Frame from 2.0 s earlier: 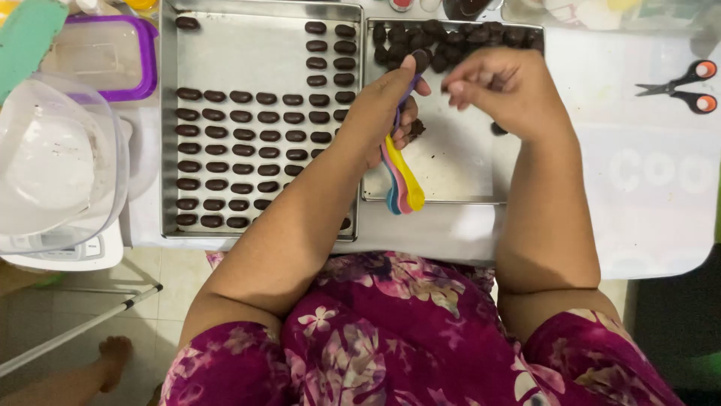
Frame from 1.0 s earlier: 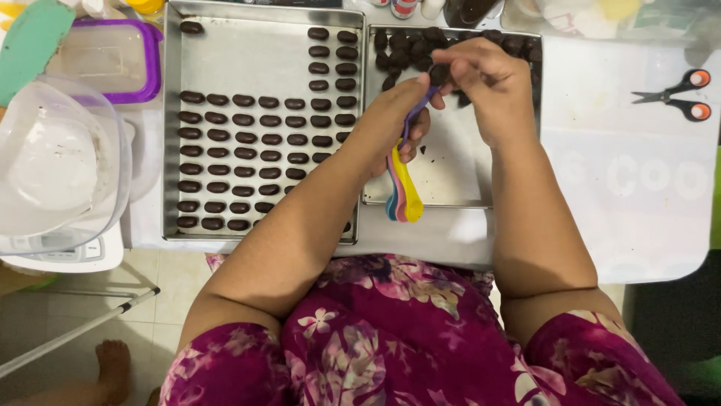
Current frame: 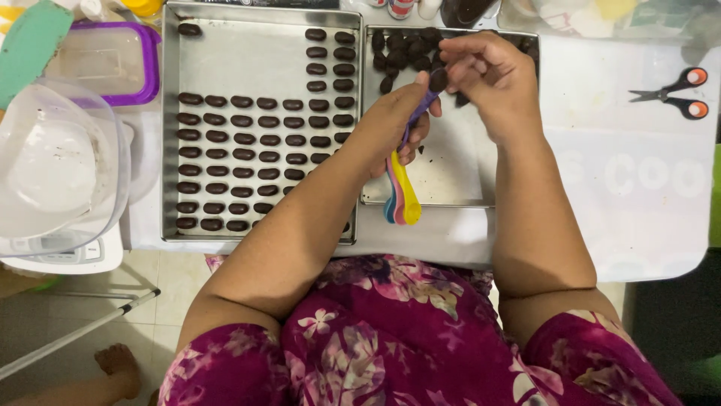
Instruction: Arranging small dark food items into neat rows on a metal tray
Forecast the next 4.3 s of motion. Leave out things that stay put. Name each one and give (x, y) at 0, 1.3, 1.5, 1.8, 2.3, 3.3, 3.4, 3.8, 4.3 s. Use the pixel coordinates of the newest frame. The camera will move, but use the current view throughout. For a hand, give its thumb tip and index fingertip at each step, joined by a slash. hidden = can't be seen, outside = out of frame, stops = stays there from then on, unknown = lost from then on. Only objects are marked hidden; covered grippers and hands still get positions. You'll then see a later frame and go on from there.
set of colorful measuring spoons: (395, 152) (382, 133) stops
small dark dough piece: hidden hidden hidden hidden hidden hidden hidden (436, 156) (449, 180)
left hand: (426, 72)/(436, 114) (390, 55)/(405, 88) stops
right hand: (449, 69)/(446, 45) (470, 51)/(463, 25) (464, 80)/(431, 65) (434, 125)/(424, 130) (420, 140)/(409, 130) (428, 151)/(415, 150) (430, 148)/(424, 154) (443, 154)/(434, 160) (450, 181)/(442, 175)

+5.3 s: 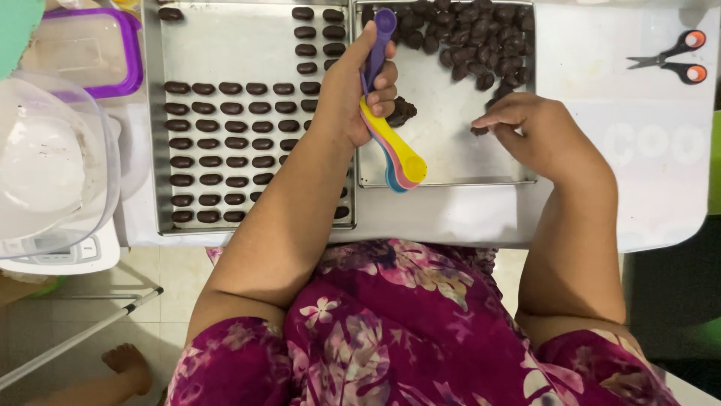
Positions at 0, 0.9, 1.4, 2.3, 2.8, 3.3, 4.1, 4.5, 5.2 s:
set of colorful measuring spoons: (368, 107) (387, 133) (387, 131) (384, 135) (387, 136) (391, 138) (388, 133) (389, 134) (385, 127)
small dark dough piece: (480, 130) (477, 55) (428, 55) (431, 59) (432, 61) (432, 59) (432, 57) (425, 60) (416, 49)
left hand: (373, 23)/(391, 56) (420, 54)/(423, 93) (415, 55)/(434, 84) (415, 54)/(424, 92) (424, 57)/(430, 93) (420, 52)/(435, 98) (412, 50)/(432, 90) (413, 52)/(429, 91) (404, 38)/(416, 81)
right hand: (494, 128)/(473, 127) (461, 73)/(477, 44) (436, 57)/(434, 38) (420, 58)/(419, 54) (432, 54)/(442, 47) (424, 58)/(428, 53) (456, 41)/(444, 7) (426, 67)/(425, 44) (424, 60)/(413, 27)

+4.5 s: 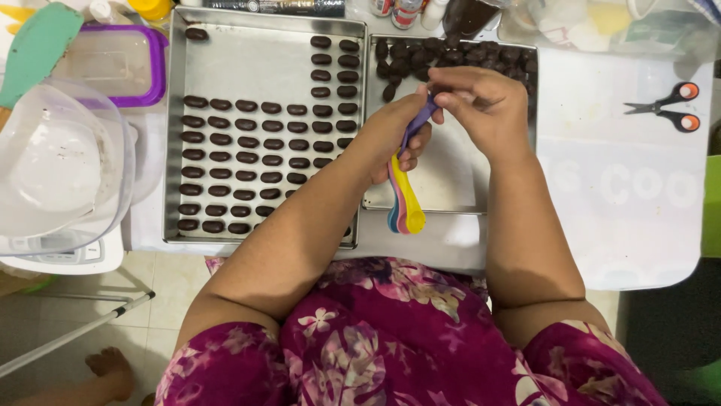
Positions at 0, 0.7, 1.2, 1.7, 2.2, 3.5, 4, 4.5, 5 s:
set of colorful measuring spoons: (397, 158) (393, 151) (399, 156) (390, 151) (385, 142) (385, 139) (392, 149) stops
small dark dough piece: hidden hidden hidden hidden hidden hidden (438, 83) (425, 91) (430, 87)
left hand: (424, 84)/(437, 121) (417, 71)/(425, 111) (418, 75)/(435, 126) (414, 82)/(424, 114) (401, 72)/(412, 102) (397, 70)/(410, 101) (408, 81)/(418, 112) (416, 88)/(423, 122) (420, 77)/(425, 118)
right hand: (436, 98)/(436, 78) (435, 92)/(426, 62) (429, 90)/(432, 84) (474, 56)/(465, 51) (438, 115)/(421, 100) (412, 122)/(399, 125) (429, 99)/(435, 70) (432, 92)/(422, 78) (431, 95)/(433, 79)

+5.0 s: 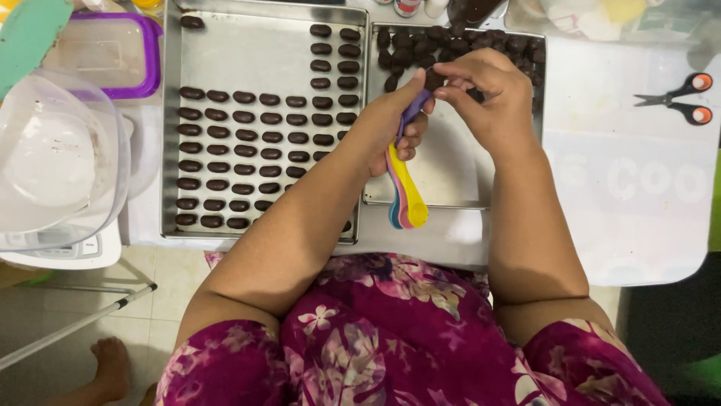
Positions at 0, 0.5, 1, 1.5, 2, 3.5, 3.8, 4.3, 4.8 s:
set of colorful measuring spoons: (394, 149) (396, 151) (398, 152) (398, 153) (399, 155) (378, 129) (377, 131) (380, 131) (396, 147)
left hand: (423, 67)/(429, 111) (429, 72)/(428, 114) (428, 68)/(432, 116) (435, 72)/(429, 116) (432, 75)/(432, 119) (392, 40)/(409, 85) (396, 40)/(410, 89) (399, 43)/(408, 89) (420, 74)/(425, 113)
right hand: (435, 87)/(437, 70) (438, 79)/(434, 66) (433, 83)/(431, 76) (440, 73)/(441, 66) (435, 81)/(437, 73) (435, 80)/(431, 75) (402, 140)/(400, 133) (418, 132)/(402, 131) (450, 82)/(445, 55)

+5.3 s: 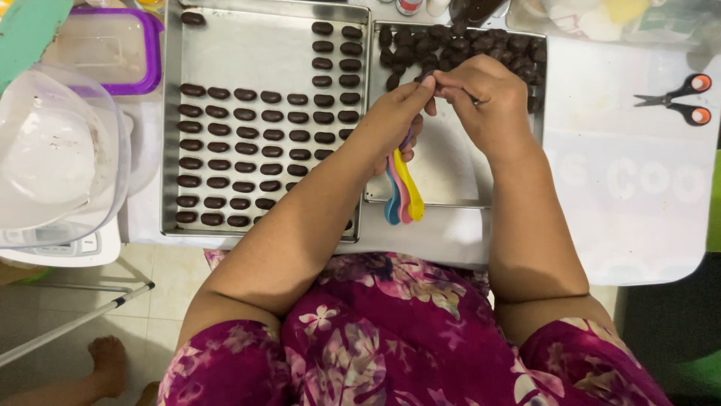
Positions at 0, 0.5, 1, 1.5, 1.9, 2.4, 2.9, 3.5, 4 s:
small dark dough piece: (434, 81) (431, 71) (432, 69) (442, 82) (445, 82) (449, 81) (446, 76) (442, 76) (439, 76)
left hand: (433, 77)/(430, 113) (425, 67)/(428, 104) (419, 57)/(431, 105) (432, 79)/(438, 116) (440, 79)/(442, 121) (438, 69)/(438, 116) (436, 67)/(436, 114) (436, 74)/(438, 121) (427, 66)/(435, 116)
right hand: (441, 82)/(436, 77) (456, 71)/(453, 57) (444, 110)/(432, 105) (432, 87)/(437, 75) (443, 81)/(443, 80) (448, 86)/(453, 68) (456, 67)/(454, 64) (439, 75)/(440, 72) (435, 80)/(439, 68)

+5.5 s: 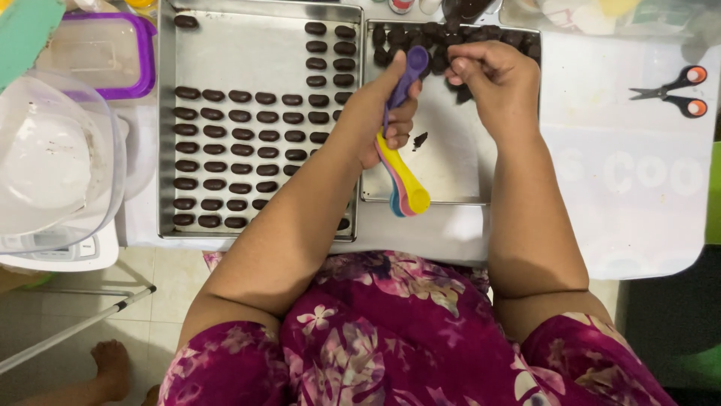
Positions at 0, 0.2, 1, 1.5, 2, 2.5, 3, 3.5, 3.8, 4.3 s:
set of colorful measuring spoons: (383, 134) (377, 129) (377, 129) (376, 130) (381, 133) (392, 144) (390, 147) (388, 147) (390, 145) (382, 133)
small dark dough piece: hidden hidden hidden hidden (413, 121) (437, 81) (434, 79) (430, 78) (432, 77) (408, 60)
left hand: (403, 51)/(415, 94) (392, 41)/(408, 86) (398, 41)/(408, 90) (397, 42)/(407, 90) (404, 52)/(408, 94) (418, 72)/(422, 110) (426, 71)/(424, 116) (426, 68)/(423, 112) (424, 69)/(424, 111) (398, 54)/(405, 95)
right hand: (456, 60)/(451, 51) (437, 91)/(438, 84) (411, 150)/(392, 123) (404, 128)/(390, 128) (423, 123)/(415, 118) (437, 91)/(439, 49) (429, 82)/(425, 70) (431, 78)/(437, 67) (442, 65)/(439, 59) (428, 124)/(415, 123)

